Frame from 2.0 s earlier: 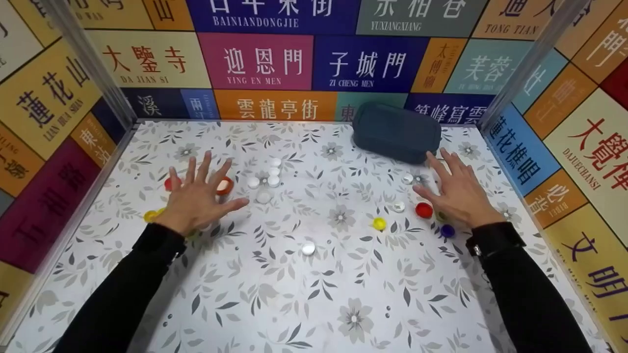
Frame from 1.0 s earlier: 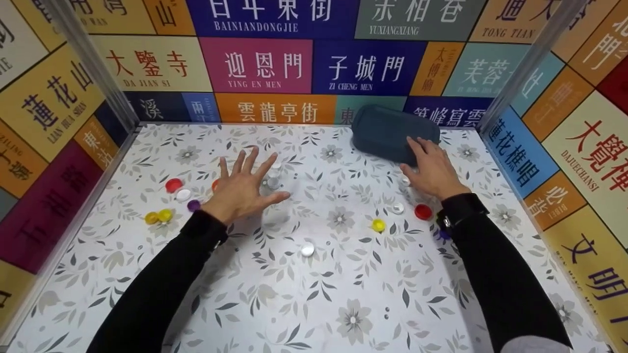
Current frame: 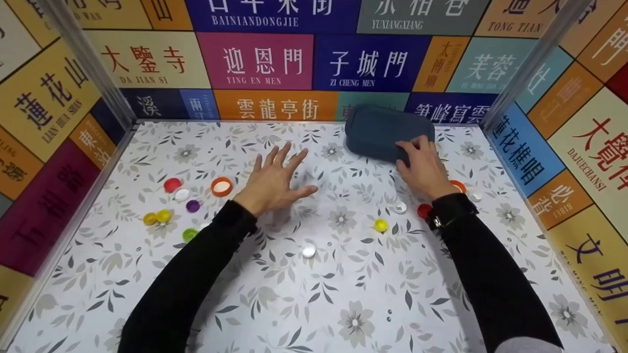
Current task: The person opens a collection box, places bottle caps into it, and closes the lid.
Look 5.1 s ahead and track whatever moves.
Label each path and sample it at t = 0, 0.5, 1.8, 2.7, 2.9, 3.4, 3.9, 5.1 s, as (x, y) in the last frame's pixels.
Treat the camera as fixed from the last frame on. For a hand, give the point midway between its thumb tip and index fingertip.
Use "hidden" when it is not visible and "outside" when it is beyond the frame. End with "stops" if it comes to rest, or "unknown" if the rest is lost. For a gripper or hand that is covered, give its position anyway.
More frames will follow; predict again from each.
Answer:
dark blue plastic box: (387, 143) (376, 150) (350, 171) (339, 186) (337, 190) (337, 197) (338, 200) (338, 202)
dark blue box lid: (389, 128) (378, 134) (351, 156) (340, 172) (337, 176) (337, 185) (338, 188) (338, 190)
right hand: (403, 148) (394, 154) (372, 175) (374, 187) (375, 192) (376, 206) (375, 211) (352, 207)

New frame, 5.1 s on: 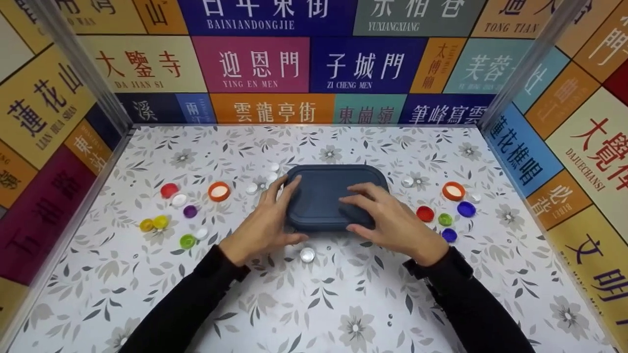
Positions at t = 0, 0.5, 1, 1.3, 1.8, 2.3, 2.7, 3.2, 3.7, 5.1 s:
dark blue box lid: (337, 194) (340, 195) (341, 194) (341, 195) (340, 194) (340, 195) (339, 195) (338, 193) (338, 190) (342, 174)
left hand: (310, 204) (308, 193) (309, 194) (309, 195) (309, 196) (310, 197) (310, 198) (303, 195) (298, 194) (295, 192)
right hand: (350, 211) (344, 217) (352, 219) (352, 218) (352, 218) (349, 216) (349, 216) (353, 208) (353, 205) (365, 184)

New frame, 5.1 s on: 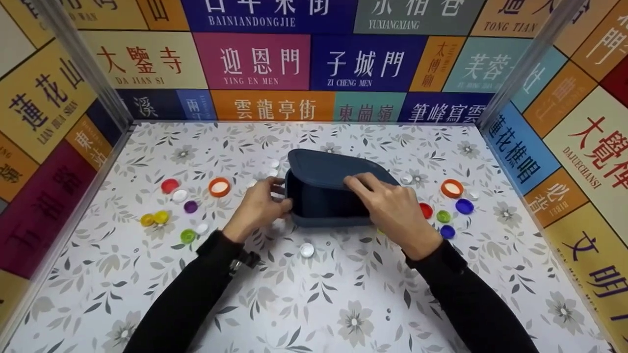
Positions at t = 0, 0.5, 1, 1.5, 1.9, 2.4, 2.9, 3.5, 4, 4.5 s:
dark blue box lid: (341, 170) (348, 143) (381, 125) (401, 116) (407, 135) (399, 145) (394, 147) stops
right hand: (364, 180) (383, 157) (409, 133) (424, 121) (429, 133) (423, 150) (418, 160) (414, 150) (412, 156) (408, 168)

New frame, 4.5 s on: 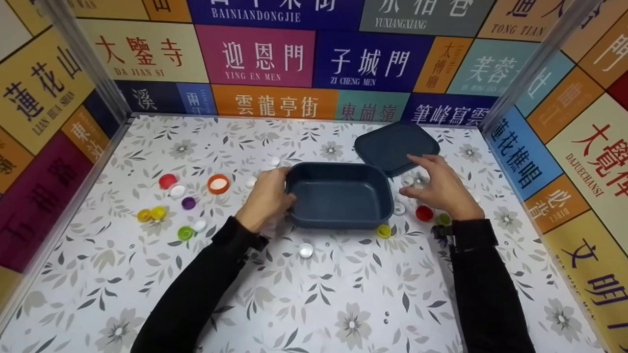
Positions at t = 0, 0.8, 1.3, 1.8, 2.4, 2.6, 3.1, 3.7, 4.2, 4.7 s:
small white bottle cap: (398, 209) (398, 209) (399, 204) (404, 193) (379, 185) (369, 195) (360, 208) stops
right hand: (410, 170) (398, 204) (402, 206) (404, 190) (380, 183) (370, 192) (363, 202) (371, 182) (409, 158) (438, 170)

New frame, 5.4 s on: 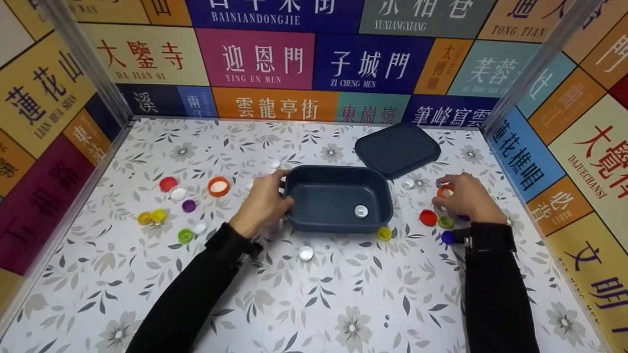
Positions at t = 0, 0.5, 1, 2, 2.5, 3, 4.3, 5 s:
large orange cap with white liner: (446, 192) (442, 194) (429, 177) (354, 200) (342, 211) stops
right hand: (441, 188) (441, 187) (426, 172) (353, 197) (341, 208) (341, 208) (358, 185) (409, 168)

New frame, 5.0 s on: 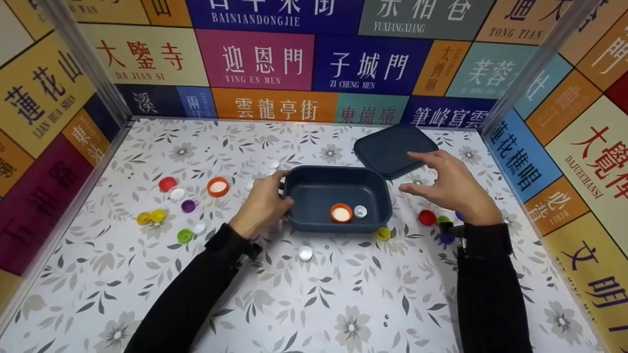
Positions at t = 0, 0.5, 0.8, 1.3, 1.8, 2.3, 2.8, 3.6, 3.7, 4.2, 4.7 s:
red bottle cap: (427, 217) (427, 217) (427, 217) (425, 215) (420, 209) (406, 188) (377, 187) (363, 192) (361, 194) (357, 198) (358, 199)
right hand: (409, 169) (419, 204) (420, 217) (422, 216) (418, 209) (405, 188) (375, 185) (361, 192) (360, 193) (357, 195) (359, 186)

